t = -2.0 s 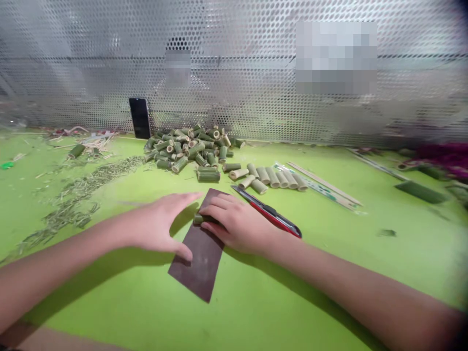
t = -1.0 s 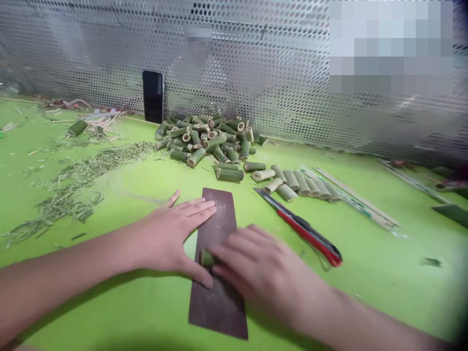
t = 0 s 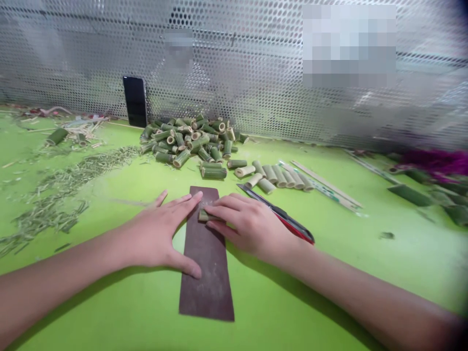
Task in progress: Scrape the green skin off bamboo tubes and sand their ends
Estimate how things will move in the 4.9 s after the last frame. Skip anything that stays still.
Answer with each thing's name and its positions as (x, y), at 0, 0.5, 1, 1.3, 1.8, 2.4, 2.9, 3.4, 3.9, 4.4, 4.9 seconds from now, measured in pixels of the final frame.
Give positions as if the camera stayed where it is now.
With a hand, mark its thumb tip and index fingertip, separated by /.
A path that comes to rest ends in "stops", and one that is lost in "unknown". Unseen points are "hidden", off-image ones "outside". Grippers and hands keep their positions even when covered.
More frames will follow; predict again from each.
short green bamboo tube: (209, 216) (201, 248) (199, 254) (208, 216) (206, 228) (208, 217) (208, 226) (207, 216) (206, 215) (211, 212) (211, 212)
brown sandpaper strip: (205, 251) (205, 254) (204, 257) (204, 255) (203, 267) (203, 260) (202, 262) (201, 257) stops
left hand: (206, 275)/(202, 194) (201, 276)/(202, 193) (201, 281)/(199, 194) (200, 285)/(200, 196) (191, 291)/(203, 198) (198, 290)/(200, 197) (198, 289)/(199, 196) (198, 281)/(195, 193) (197, 283)/(194, 195) unknown
right hand: (209, 220)/(204, 211) (201, 236)/(198, 232) (199, 238)/(196, 232) (201, 235)/(199, 231) (198, 246)/(194, 241) (200, 238)/(198, 236) (200, 242)/(199, 240) (203, 223)/(201, 219) (200, 236)/(200, 235) (202, 235)/(202, 236) (201, 233)/(200, 233)

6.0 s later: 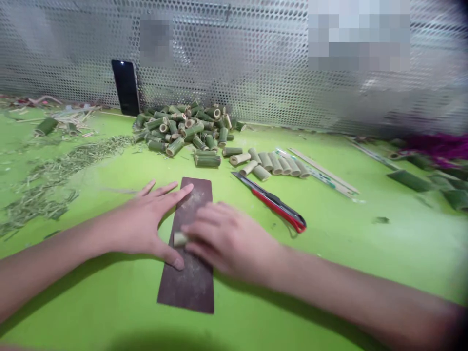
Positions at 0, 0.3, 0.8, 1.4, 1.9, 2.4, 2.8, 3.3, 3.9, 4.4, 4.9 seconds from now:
short green bamboo tube: (186, 240) (201, 200) (201, 202) (200, 205) (203, 200) (198, 205) (192, 220) (197, 214) (201, 208) (206, 209) (205, 218)
right hand: (189, 226)/(189, 225) (194, 220)/(194, 221) (193, 222)/(194, 222) (198, 208)/(201, 205) (199, 204)/(197, 196) (193, 214)/(192, 211) (187, 226)/(188, 224) (193, 216)/(191, 210) (201, 213)/(191, 207) (200, 213)/(199, 206) (199, 225)/(193, 217)

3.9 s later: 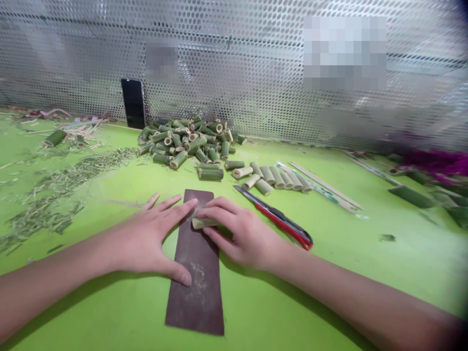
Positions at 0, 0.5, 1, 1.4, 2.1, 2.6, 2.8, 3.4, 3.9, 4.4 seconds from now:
short green bamboo tube: (205, 222) (210, 224) (210, 233) (198, 256) (195, 257) (199, 245) (194, 264) (202, 224) (193, 258) (193, 257)
right hand: (206, 228)/(196, 221) (205, 228)/(203, 221) (204, 240)/(198, 232) (197, 240)/(195, 239) (192, 241)/(192, 239) (194, 239)/(194, 239) (191, 245)/(193, 242) (194, 235)/(195, 232) (192, 239)/(194, 236) (190, 239)/(192, 235)

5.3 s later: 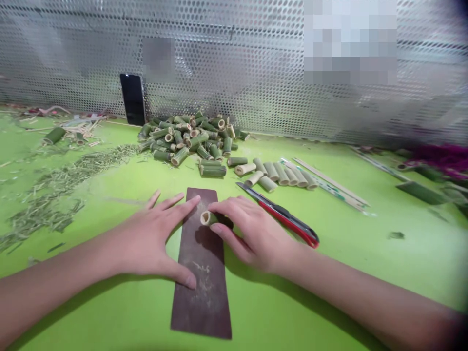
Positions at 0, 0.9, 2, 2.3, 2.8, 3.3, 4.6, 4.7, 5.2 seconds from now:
short green bamboo tube: (215, 219) (219, 222) (217, 217) (212, 251) (210, 265) (209, 251) (216, 220) (217, 219) (205, 261)
brown sandpaper strip: (201, 259) (204, 265) stops
left hand: (198, 285)/(194, 196) (201, 296)/(200, 199) (204, 296)/(199, 199) (203, 295)/(199, 199) (201, 294)/(198, 200) (203, 298)/(199, 201) (206, 294)/(199, 201) stops
right hand: (211, 224)/(205, 214) (203, 239)/(205, 245) (197, 239)/(202, 244) (199, 241)/(204, 243) (196, 249)/(201, 252) (204, 242)/(208, 244) (209, 222)/(214, 221) (206, 227)/(213, 230) (194, 249)/(208, 255)

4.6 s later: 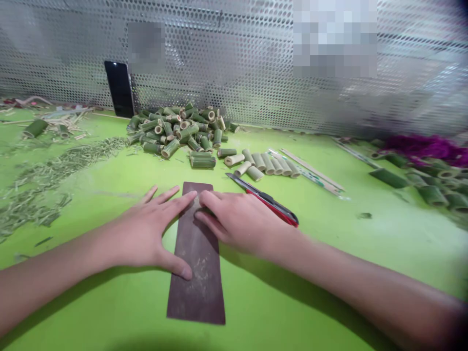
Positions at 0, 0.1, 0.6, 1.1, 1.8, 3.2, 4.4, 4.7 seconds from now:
short green bamboo tube: (205, 209) (207, 207) (195, 246) (226, 190) (203, 218) (198, 227) (191, 238) (209, 195)
brown sandpaper strip: (197, 251) (196, 250) (196, 252) (196, 251) (197, 252) (195, 252) (189, 245) (191, 246)
left hand: (196, 275)/(190, 191) (196, 276)/(190, 191) (193, 275)/(189, 192) (190, 275)/(188, 193) (193, 279)/(189, 192) (190, 276)/(187, 192) (185, 268)/(182, 189) (185, 271)/(183, 190)
right hand: (198, 210)/(204, 210) (196, 215)/(203, 218) (184, 236)/(198, 241) (213, 169)/(216, 197) (191, 227)/(195, 230) (193, 232)/(190, 225) (188, 235)/(190, 231) (202, 185)/(196, 202)

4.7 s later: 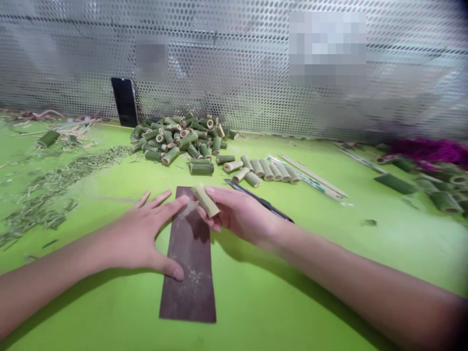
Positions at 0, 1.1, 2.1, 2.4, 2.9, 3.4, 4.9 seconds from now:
short green bamboo tube: (206, 201) (192, 237) (187, 242) (191, 237) (190, 239) (194, 230) (188, 250)
right hand: (199, 191)/(193, 208) (193, 250)/(183, 239) (181, 248)/(186, 247) (185, 243)/(187, 239) (185, 239)/(189, 239) (186, 237)/(193, 237) (189, 235)/(193, 236)

